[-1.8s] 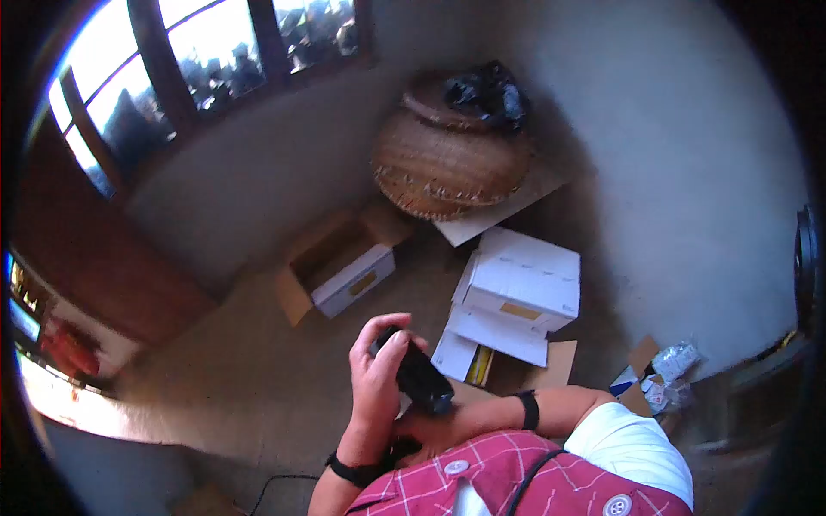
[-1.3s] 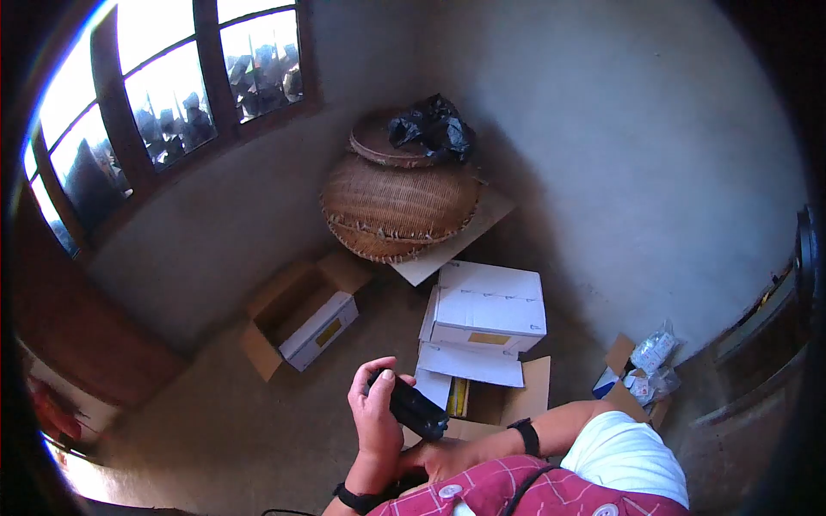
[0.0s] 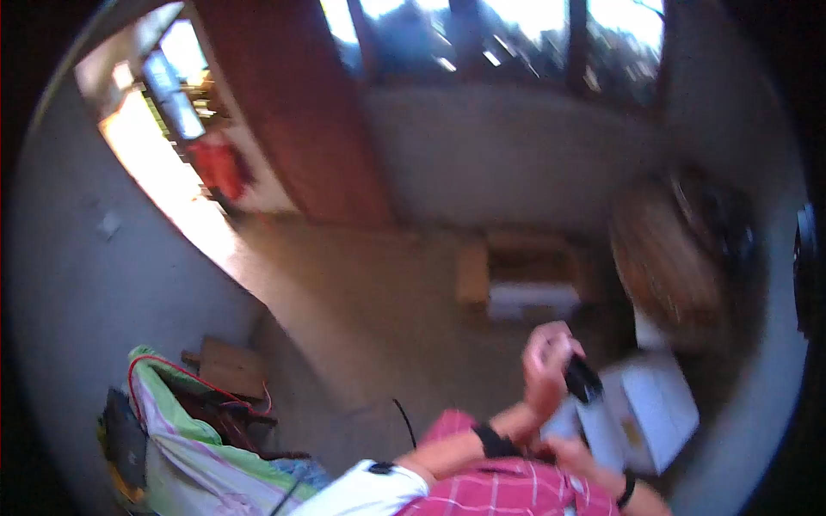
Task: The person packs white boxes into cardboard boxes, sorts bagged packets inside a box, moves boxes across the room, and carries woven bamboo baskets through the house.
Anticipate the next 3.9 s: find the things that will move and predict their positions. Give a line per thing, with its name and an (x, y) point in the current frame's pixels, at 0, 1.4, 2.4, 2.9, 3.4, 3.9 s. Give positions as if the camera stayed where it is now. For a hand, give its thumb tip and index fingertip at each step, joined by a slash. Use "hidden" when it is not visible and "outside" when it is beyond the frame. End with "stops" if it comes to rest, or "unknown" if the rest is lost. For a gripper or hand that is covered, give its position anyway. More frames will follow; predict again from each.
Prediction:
black phone: (580, 377) (579, 392) (604, 392) (657, 385) (692, 372) (625, 441)
left hand: (565, 342)/(567, 331) (575, 358)/(578, 357) (621, 339)/(625, 358) (633, 334)/(649, 348) (618, 478)/(651, 460) (576, 493)/(593, 493)
right hand: (527, 461)/(528, 447) (568, 463)/(560, 445) (610, 400)/(628, 366) (643, 400)/(662, 374) (684, 387)/(689, 365) (614, 464)/(630, 423)

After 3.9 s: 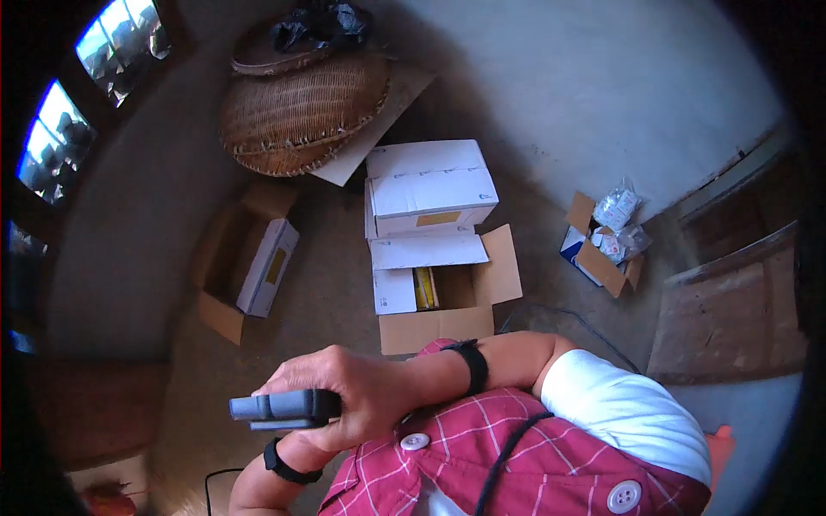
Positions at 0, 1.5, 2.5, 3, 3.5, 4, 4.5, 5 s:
black phone: (285, 409) (267, 485) (300, 377) (329, 373) (393, 388) (410, 387) (421, 394) hidden
left hand: (391, 402)/(404, 382) (365, 460)/(378, 425) (280, 353)/(289, 338) (322, 369)/(317, 334) (390, 407)/(390, 366) (422, 404)/(394, 358) (407, 408)/(394, 368) (373, 447)/(367, 419)
right hand: (309, 432)/(263, 397) (304, 499)/(241, 477) (335, 393)/(291, 367) (364, 371)/(324, 355) (416, 371)/(409, 367) (402, 358)/(397, 359) (408, 371)/(401, 373) (364, 408)/(364, 403)

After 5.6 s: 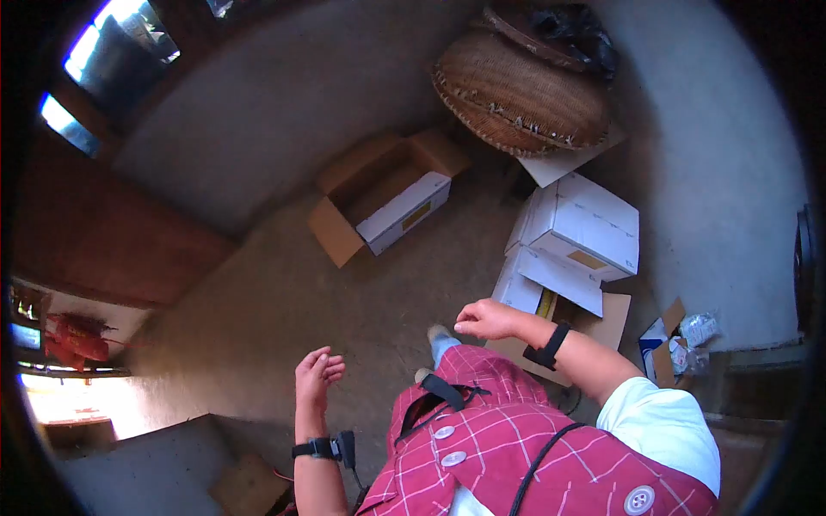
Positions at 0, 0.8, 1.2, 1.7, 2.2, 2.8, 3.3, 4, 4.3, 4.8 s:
empty open white cardboard box: (388, 196) (388, 196) (387, 197) (374, 191) (361, 197) (382, 207) (419, 253) (482, 364) (547, 408) (603, 463)
left hand: (325, 355)/(329, 349) (328, 205)/(330, 213) (353, 218)/(348, 228) (333, 209)/(333, 211) (271, 200)/(268, 198) (317, 176)/(318, 180) (363, 193)/(364, 193) (441, 299)/(443, 292) (508, 338)/(511, 328) (581, 404)/(573, 402)
right hand: (459, 330)/(462, 324) (378, 201)/(389, 211) (391, 209)/(394, 216) (385, 197)/(391, 202) (335, 191)/(345, 199) (362, 244)/(372, 239) (388, 312)/(401, 324) (432, 454)/(433, 442) (510, 505)/(512, 494) outside/(618, 509)

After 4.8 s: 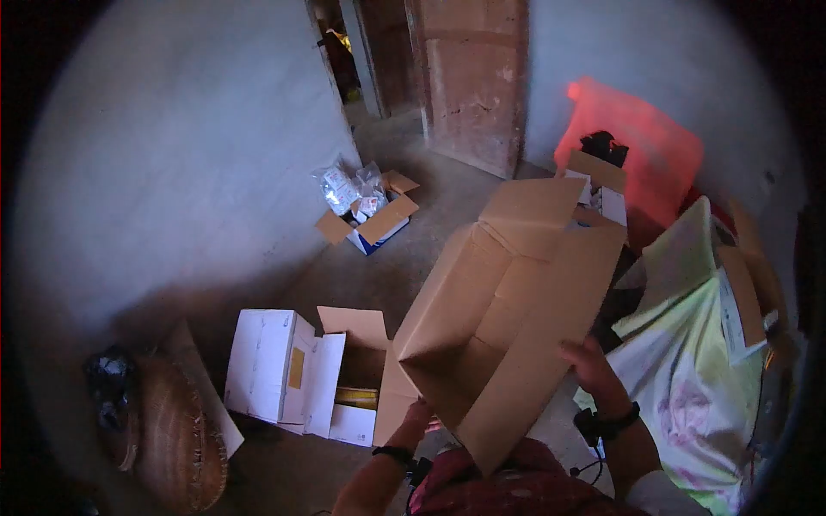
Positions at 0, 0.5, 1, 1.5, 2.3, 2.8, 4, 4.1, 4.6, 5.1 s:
empty open white cardboard box: (501, 316) (499, 278) (475, 271) (470, 303) stops
open white cardboard box with yellow packs: (355, 381) (355, 381) (355, 381) (355, 381) (355, 381) (355, 381) (335, 376) (334, 372) (332, 363) (325, 361)
left hand: (437, 402)/(438, 404) (458, 351)/(464, 358) (426, 420)/(426, 422) (434, 443)/(435, 445) (387, 505)/(387, 505) (356, 448)/(355, 447) (385, 421)/(388, 425) (378, 428)/(382, 432) (364, 423)/(368, 426) (348, 424)/(353, 428)
right hand: (564, 346)/(554, 341) (555, 258)/(548, 248) (521, 253)/(518, 254) (490, 332)/(486, 335) (420, 355)/(423, 360) (417, 321)/(420, 325) (352, 324)/(357, 317) (354, 322)/(359, 319) (369, 308)/(371, 307) (379, 294)/(380, 295)

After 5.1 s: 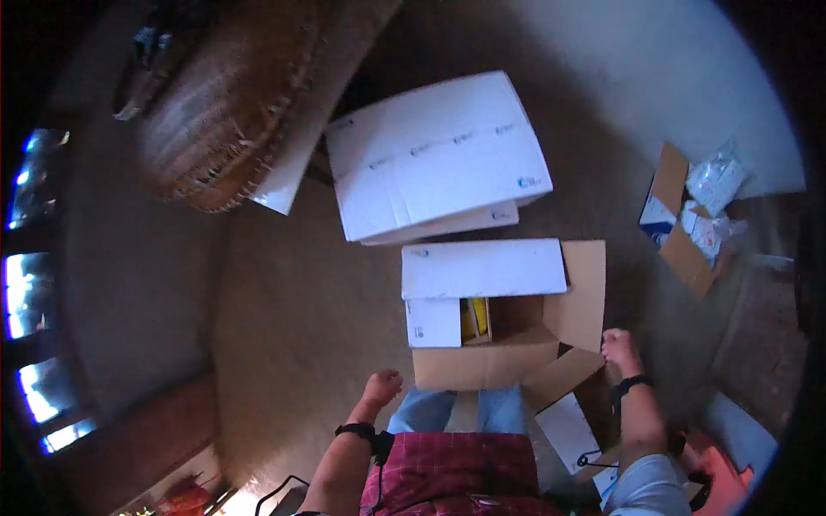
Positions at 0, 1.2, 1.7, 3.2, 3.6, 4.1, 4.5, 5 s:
left hand: (400, 379)/(398, 377) (162, 208)/(171, 205) (145, 154)/(161, 149) (158, 171)/(166, 167) (222, 230)/(225, 226) (349, 198)/(348, 195) (361, 176)/(349, 180) (351, 178)/(330, 181)
right hand: (606, 338)/(604, 339) (421, 338)/(417, 346) (363, 192)/(363, 203) (384, 359)/(383, 371) (462, 247)/(464, 263) (529, 139)/(558, 147) (527, 143)/(539, 164) (528, 173)/(540, 192)

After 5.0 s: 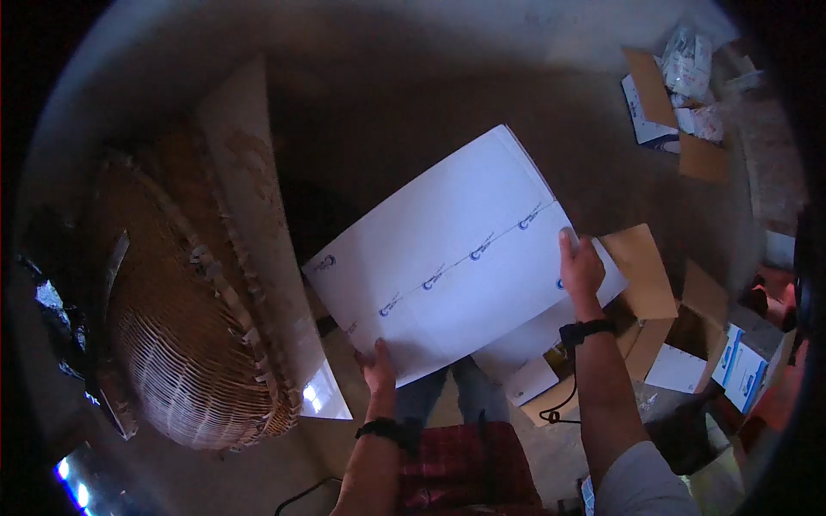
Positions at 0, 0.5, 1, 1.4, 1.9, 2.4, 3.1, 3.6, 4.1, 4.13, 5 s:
sealed white carton with logo tape: (445, 258) (445, 259) (454, 267) (457, 265) (459, 261) (453, 250) (439, 219) (437, 220) (443, 219) (443, 220) (433, 229)
left hand: (380, 342)/(357, 348) (382, 343)/(366, 347) (412, 355)/(398, 353) (408, 341)/(397, 351) (405, 342)/(391, 350) (387, 321)/(374, 320) (364, 263)/(325, 261) (365, 268)/(328, 262) (367, 275)/(332, 268) (367, 274)/(333, 267) (361, 276)/(323, 266)
right hand: (563, 234)/(578, 238) (563, 236)/(576, 242) (588, 220)/(590, 225) (590, 218)/(592, 225) (589, 219)/(588, 227) (591, 222)/(590, 231) (572, 233)/(572, 247) (576, 235)/(571, 247) (576, 236)/(573, 248) (575, 236)/(573, 250) (568, 240)/(564, 251)

